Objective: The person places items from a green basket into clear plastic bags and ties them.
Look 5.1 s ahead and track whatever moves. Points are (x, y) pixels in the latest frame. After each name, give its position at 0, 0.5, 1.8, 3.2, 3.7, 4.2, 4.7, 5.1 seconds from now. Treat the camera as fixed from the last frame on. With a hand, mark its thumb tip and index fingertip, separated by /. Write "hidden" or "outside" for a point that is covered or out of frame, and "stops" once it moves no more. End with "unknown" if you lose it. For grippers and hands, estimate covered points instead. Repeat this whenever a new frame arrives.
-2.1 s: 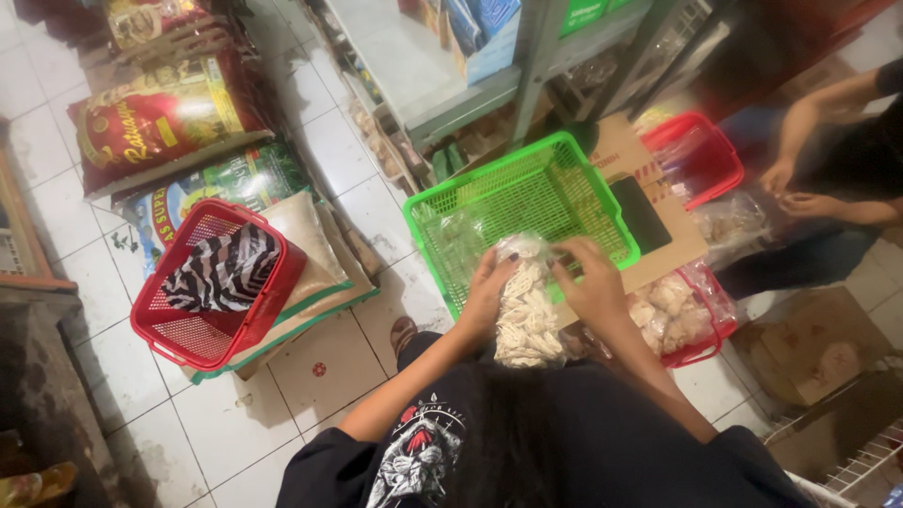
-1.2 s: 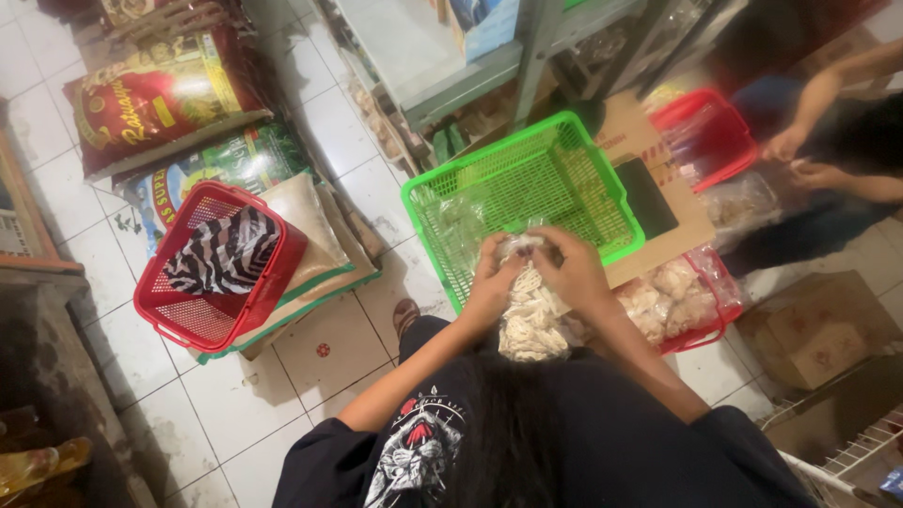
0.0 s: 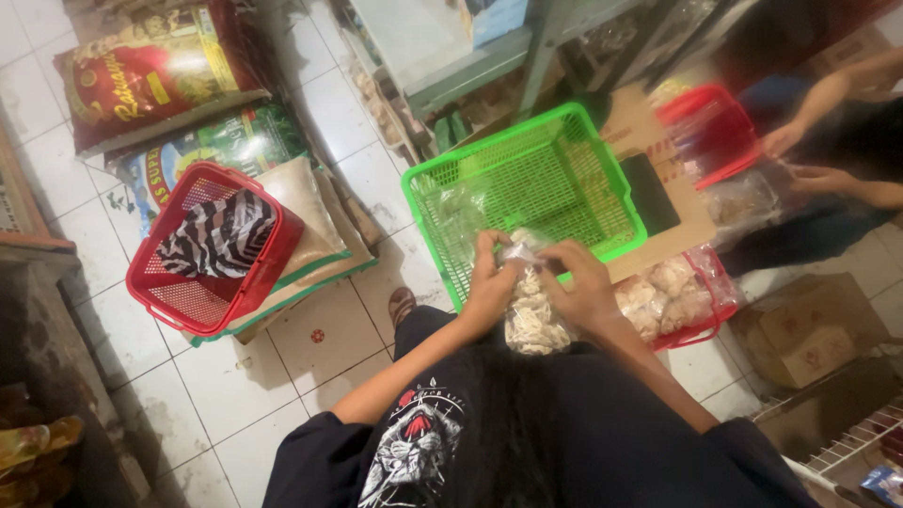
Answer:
clear bag of pale crackers: (533, 299) (538, 300) (542, 278) (538, 257) (540, 257) (544, 256) (546, 250) (535, 246)
left hand: (520, 262)/(508, 243) (520, 260)/(514, 242) (508, 244)/(503, 235) (507, 249)/(503, 234) (510, 254)/(506, 231) (514, 266)/(524, 232) (535, 265)/(531, 230) (513, 242)/(517, 233)
right hand: (541, 270)/(539, 255) (562, 268)/(562, 263) (553, 258)/(557, 246) (563, 248)/(551, 239) (574, 245)/(556, 238) (572, 253)/(557, 240) (579, 253)/(565, 242) (552, 270)/(556, 242)

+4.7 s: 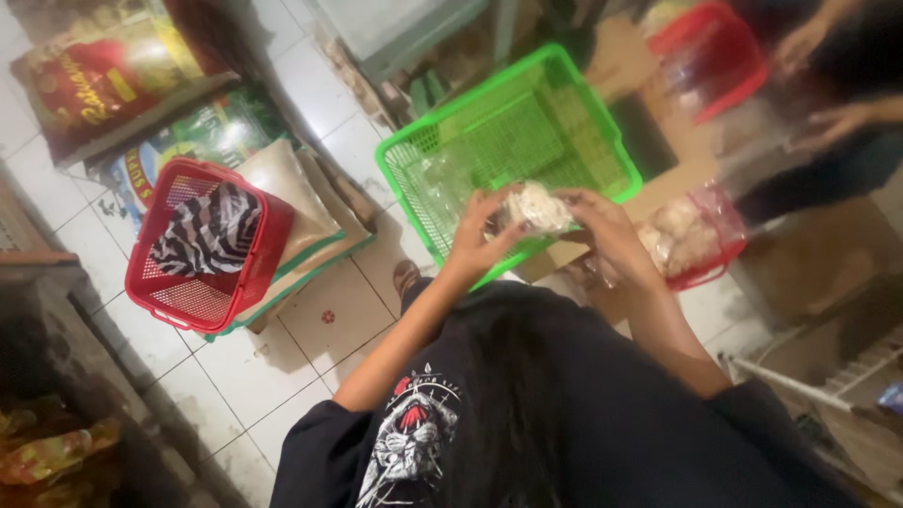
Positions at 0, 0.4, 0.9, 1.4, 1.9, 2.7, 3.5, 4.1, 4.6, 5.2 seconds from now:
clear bag of pale crackers: (536, 210) (524, 207) (539, 201) (525, 197) (515, 206) (517, 199) (537, 226) (538, 223) (557, 217) (549, 236)
empty clear plastic bag: hidden hidden (563, 200) (553, 190) (601, 124) (594, 179) stops
left hand: (525, 228)/(518, 191) (501, 206)/(505, 196) (514, 188)/(519, 183) (524, 227)/(486, 156) (507, 214)/(514, 196) (504, 208)/(519, 190) (551, 255)/(536, 189) (530, 233)/(530, 209) (557, 238)/(563, 209) (533, 231)/(532, 218)
right hand: (572, 209)/(557, 199) (544, 231)/(546, 201) (575, 203)/(579, 197) (569, 192)/(572, 185) (616, 159)/(624, 149) (550, 229)/(565, 154) (541, 220)/(531, 210) (597, 186)/(592, 170) (559, 214)/(543, 217) (606, 205)/(591, 194)

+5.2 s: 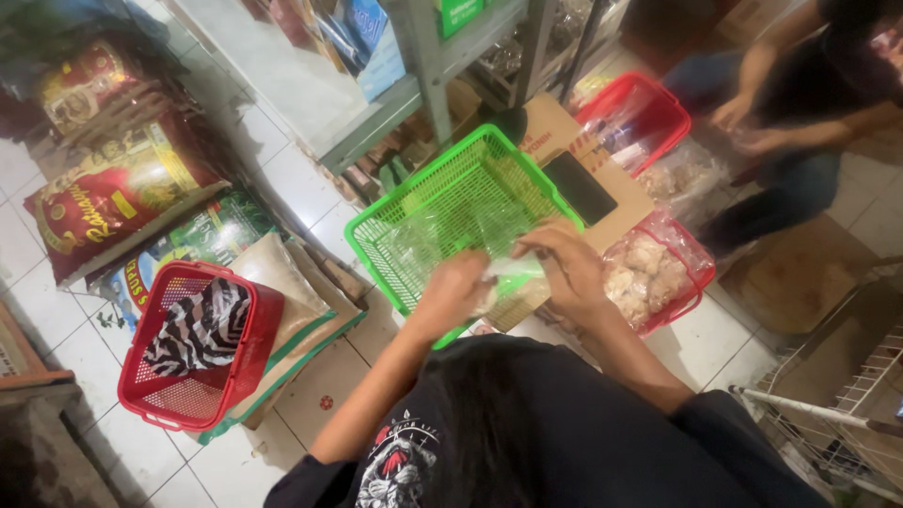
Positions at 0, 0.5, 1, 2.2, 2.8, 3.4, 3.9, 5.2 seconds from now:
clear bag of pale crackers: (499, 285) (493, 293) (483, 290) (473, 256) (477, 262) (480, 258) (479, 268) (465, 268)
left hand: (488, 284)/(486, 272) (498, 286)/(491, 277) (487, 286)/(475, 279) (461, 262)/(462, 251) (461, 264)/(462, 250) (477, 273)/(473, 258) (476, 258)/(471, 263) (474, 280)/(466, 259)
right hand: (537, 251)/(522, 243) (515, 293)/(502, 263) (537, 266)/(544, 287) (485, 261)/(486, 258) (480, 274)/(481, 262) (492, 269)/(489, 257) (490, 269)/(493, 266) (484, 269)/(483, 259)

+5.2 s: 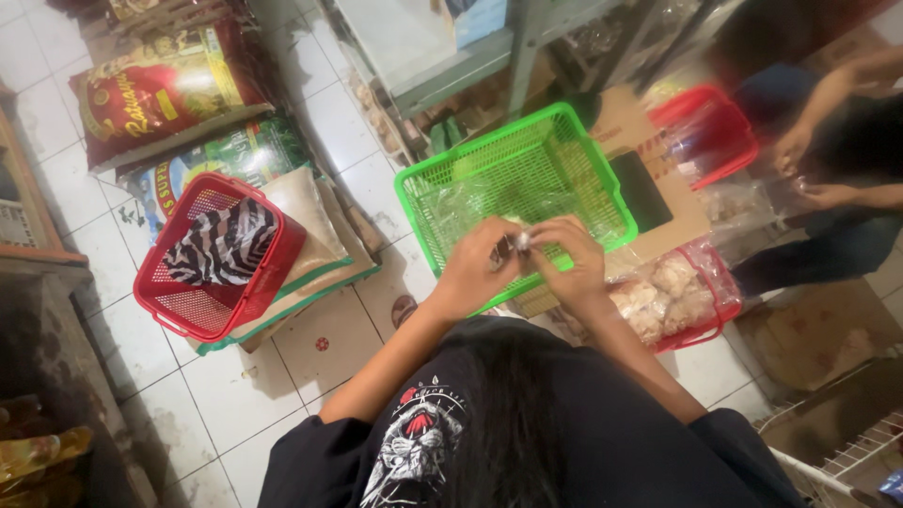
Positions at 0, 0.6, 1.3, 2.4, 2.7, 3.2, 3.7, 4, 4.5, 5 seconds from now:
clear bag of pale crackers: (514, 243) (515, 236) (516, 277) (519, 242) (521, 277) (528, 285) (536, 290) (533, 291) (539, 294) (532, 279)
left hand: (521, 257)/(519, 234) (522, 250)/(526, 231) (511, 254)/(518, 244) (515, 249)/(518, 242) (521, 252)/(523, 247) (540, 276)/(537, 234) (548, 286)/(546, 265) (551, 287)/(548, 273) (554, 287)/(548, 277) (522, 256)/(534, 255)
right hand: (531, 248)/(534, 238) (529, 235)/(538, 230) (538, 257)/(535, 247) (522, 252)/(525, 236) (520, 258)/(517, 236) (529, 261)/(535, 250) (549, 262)/(544, 261) (579, 253)/(567, 266) (596, 251)/(587, 261) (557, 266)/(554, 224)

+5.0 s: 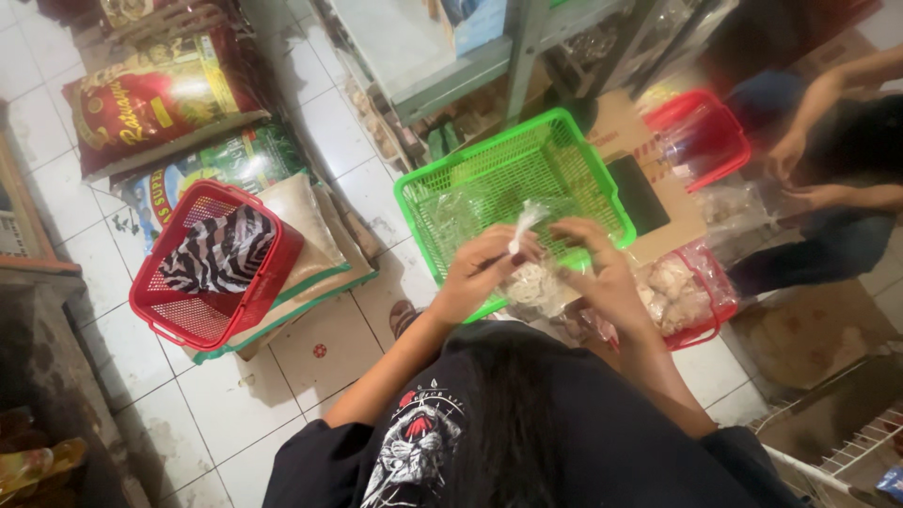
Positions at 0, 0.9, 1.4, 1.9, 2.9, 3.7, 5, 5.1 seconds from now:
clear bag of pale crackers: (533, 284) (535, 272) (524, 291) (537, 296) (532, 296) (506, 309) (330, 400) (326, 402)
left hand: (524, 261)/(535, 260) (534, 253)/(541, 242) (546, 262)/(551, 259) (555, 280)/(555, 281) (544, 282)/(550, 282) (518, 284)/(521, 294) (235, 376)/(253, 373) (230, 381)/(259, 352)
right hand: (558, 271)/(554, 229) (527, 289)/(536, 238) (550, 251)/(539, 250) (579, 257)/(565, 271) (573, 257)/(558, 277) (556, 246)/(555, 272) (363, 363)/(340, 374) (354, 365)/(336, 369)

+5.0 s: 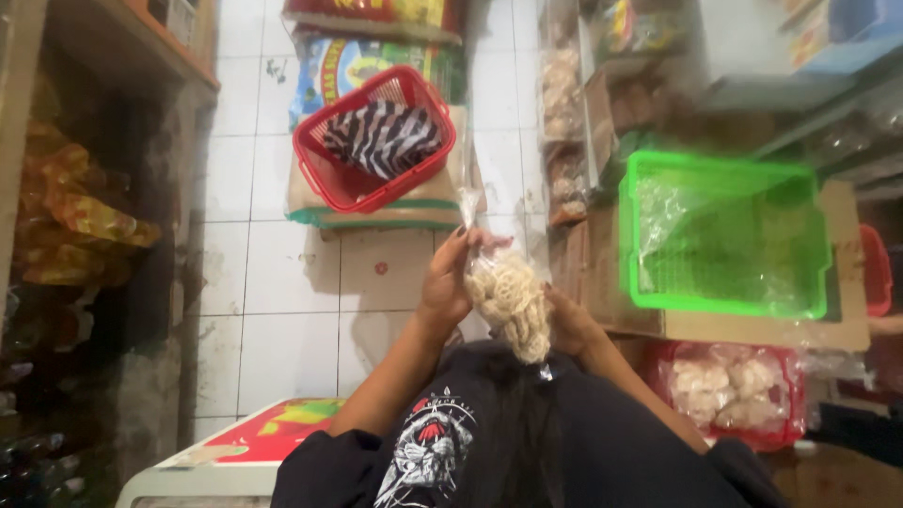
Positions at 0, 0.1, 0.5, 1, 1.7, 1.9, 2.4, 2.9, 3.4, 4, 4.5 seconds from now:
clear bag of pale crackers: (509, 301) (503, 300) (543, 262) (723, 285) (709, 237) stops
empty clear plastic bag: (657, 223) (657, 223) (657, 223) (657, 223) (657, 223) (657, 223) (656, 207) (709, 251) (716, 278) (685, 250) (738, 265)
empty clear plastic bag: (765, 282) (765, 282) (765, 282) (765, 282) (765, 282) (765, 282) (783, 256) (735, 273) (751, 283) (712, 251) (769, 265)
left hand: (462, 234)/(478, 240) (457, 235)/(483, 227) (491, 257)/(508, 236) (588, 290)/(588, 257) (642, 272)/(609, 222) (658, 271)/(654, 221) (671, 254)/(657, 239) (734, 293)/(737, 277) (723, 300)/(708, 268) (670, 266)/(673, 256) (642, 251)/(616, 209)
right hand: (547, 286)/(501, 287) (539, 284)/(499, 281) (575, 276)/(555, 250) (725, 304)/(742, 287) (727, 282)/(748, 255) (732, 306)/(751, 278) (765, 291)/(774, 268) (707, 282)/(717, 256) (742, 277)/(760, 262) (704, 294)/(726, 261) (746, 286)/(758, 272)

